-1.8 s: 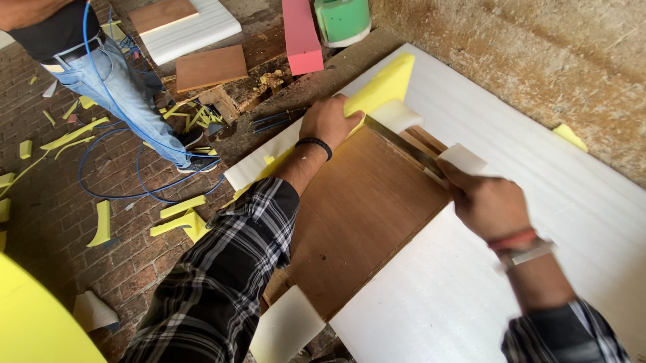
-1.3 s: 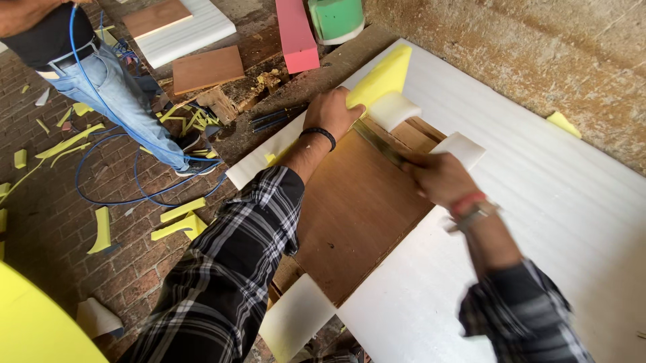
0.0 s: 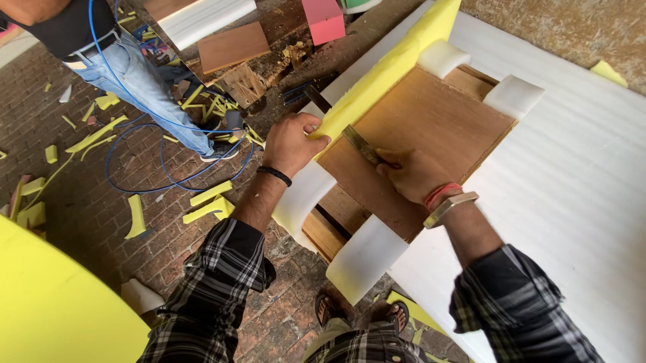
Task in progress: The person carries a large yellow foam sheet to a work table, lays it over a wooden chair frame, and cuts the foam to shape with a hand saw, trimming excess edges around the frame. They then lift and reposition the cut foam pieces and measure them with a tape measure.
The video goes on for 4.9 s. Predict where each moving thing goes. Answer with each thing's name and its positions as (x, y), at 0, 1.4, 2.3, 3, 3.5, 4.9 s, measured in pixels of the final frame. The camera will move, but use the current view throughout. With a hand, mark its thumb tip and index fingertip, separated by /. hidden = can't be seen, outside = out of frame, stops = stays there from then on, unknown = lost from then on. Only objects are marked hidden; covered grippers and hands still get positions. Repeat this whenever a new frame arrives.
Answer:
long metal saw blade: (353, 138) (480, 99) outside outside (580, 285) (573, 307)
foam-padded wooden chair frame: (404, 151) (403, 153) (434, 191) (444, 209) (449, 205) (444, 201)
long yellow foam offcut: (363, 93) (217, 40) hidden hidden hidden hidden
triangular yellow foam offcut: hidden (438, 10) (598, 59) outside (613, 202) (626, 207)
left hand: (327, 138)/(316, 124) (247, 115)/(220, 96) (289, 152)/(286, 148) (500, 163)/(512, 134) (587, 221)/(596, 165) (594, 222)/(599, 163)
right hand: (392, 179)/(388, 166) (496, 179)/(487, 175) (633, 184)/(624, 184) outside (548, 338)/(542, 307) (553, 345)/(551, 311)

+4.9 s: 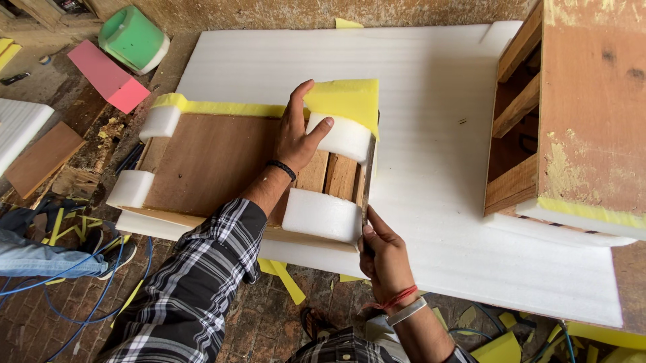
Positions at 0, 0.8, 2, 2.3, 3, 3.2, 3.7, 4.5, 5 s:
long metal saw blade: (368, 182) (368, 173) (352, 148) (339, 142) (342, 173) (347, 170) (391, 140) (320, 42) (434, 109)
foam-padded wooden chair frame: (242, 166) (240, 168) (246, 164) (246, 164) (246, 164) (246, 164) (246, 164) (241, 168) (263, 215)
triangular yellow foam offcut: (345, 99) (352, 97) (361, 96) (361, 96) (361, 104) (361, 105) (230, 187) hidden hidden
left hand: (330, 120)/(311, 81) (336, 114)/(318, 79) (332, 103)/(327, 77) (330, 102)/(327, 76) (341, 112)/(329, 89) (336, 112)/(323, 87) (190, 213)/(191, 192) (257, 237)/(239, 208) (265, 252)/(256, 251)
right hand: (369, 215)/(365, 194) (367, 217)/(367, 196) (351, 208)/(358, 187) (341, 198)/(346, 177) (361, 235)/(362, 209) (371, 239)/(370, 211) (391, 201)/(386, 191) (348, 92)/(347, 86) (418, 217)/(422, 200)

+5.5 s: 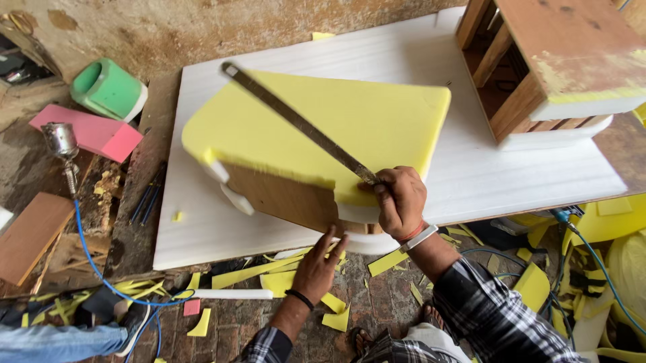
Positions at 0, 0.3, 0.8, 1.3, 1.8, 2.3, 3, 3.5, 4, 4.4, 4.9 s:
long metal saw blade: (301, 124) (381, 110) (435, 108) (415, 103) (421, 122) (402, 126) (400, 126) (398, 139) (395, 122) (402, 111) (427, 123)
left hand: (334, 262)/(345, 234) (374, 253)/(383, 240) (408, 124)/(392, 98) (398, 128)/(384, 102) (394, 130)/(381, 104) (390, 113)/(375, 93) (391, 114)/(375, 94) (390, 113)/(374, 92) (390, 110)/(375, 91) (384, 109)/(374, 90) (397, 115)/(389, 101)
right hand: (385, 184)/(384, 181) (416, 179)/(416, 172) (451, 155)/(442, 156) (427, 144)/(418, 149) (420, 160)/(415, 163) (407, 158)/(405, 165) (403, 162)/(402, 170) (401, 171)/(401, 179) (401, 179)/(401, 187) (408, 171)/(408, 180) (436, 177)/(428, 185)

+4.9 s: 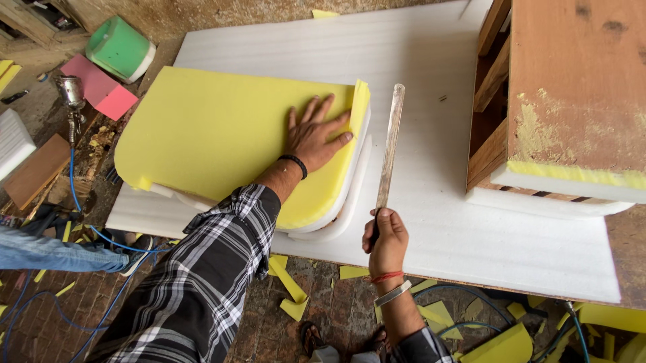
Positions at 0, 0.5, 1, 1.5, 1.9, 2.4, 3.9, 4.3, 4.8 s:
long metal saw blade: (391, 149) (413, 168) (373, 127) (369, 133) (363, 151) (356, 143) (348, 232) (348, 249) (335, 247)
short thin yellow foam strip: (359, 106) (362, 142) (404, 274) stops
left hand: (349, 136)/(349, 114) (370, 155)/(371, 148) (333, 141)/(324, 107) (335, 144)/(327, 109) (336, 144)/(328, 108) (335, 140)/(328, 107) (313, 172)/(310, 140) (290, 186)/(297, 151) (295, 187)/(300, 151)
right hand: (383, 217)/(372, 223) (410, 227)/(397, 230) (378, 180)/(381, 165) (366, 175)/(370, 161) (362, 195)/(366, 180) (359, 208)/(362, 191) (340, 279)/(333, 277) (326, 294)/(323, 290) (302, 294)/(301, 288)

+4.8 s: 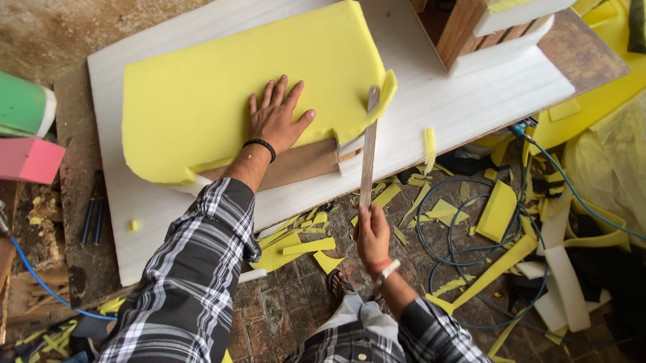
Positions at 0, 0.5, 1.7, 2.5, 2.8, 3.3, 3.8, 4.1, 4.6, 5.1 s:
long metal saw blade: (368, 149) (371, 127) (391, 155) (358, 173) (363, 152) (341, 178) (332, 187) (327, 182) (308, 219) (293, 190)
foam-padded wooden chair frame: (252, 101) (249, 102) (281, 134) (283, 127) stops
left hand: (312, 115)/(300, 83) (322, 114)/(310, 79) (310, 169)/(315, 136) (352, 134)/(359, 103) (348, 135)/(355, 103) (260, 194)/(263, 157) (266, 190)/(268, 154) (271, 190)/(272, 153) (275, 189)/(277, 152) (253, 181)/(248, 148)
right hand: (362, 203)/(356, 203) (353, 198)/(348, 200) (371, 200)/(366, 200) (342, 215)/(336, 212) (339, 210)/(333, 210) (325, 225)/(321, 221) (317, 235)/(314, 232) (311, 237)/(309, 232) (302, 262)/(300, 255) (299, 257)/(298, 252)

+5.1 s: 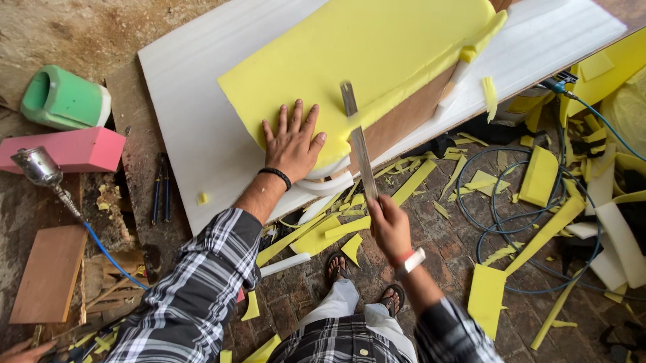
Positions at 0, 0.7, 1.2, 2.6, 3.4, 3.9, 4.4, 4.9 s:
long metal saw blade: (359, 143) (361, 184) (343, 157) (391, 182) (441, 150) (416, 184) (418, 167) (427, 159)
foam-padded wooden chair frame: (358, 71) (358, 71) (358, 71) (312, 115) (360, 87) (358, 91) (354, 99) (354, 99)
left hand: (323, 135)/(314, 106) (313, 130)/(309, 104) (309, 122)/(312, 101) (351, 207)/(339, 158) (428, 157)/(410, 106) (373, 146)/(369, 109) (371, 145)/(380, 114) (382, 148)/(395, 119)
right hand: (371, 208)/(367, 206) (381, 220)/(374, 217) (361, 224)/(358, 219) (409, 238)/(399, 229) (449, 211)/(441, 202) (409, 230)/(406, 223) (388, 222)/(385, 219) (371, 214)/(363, 212)

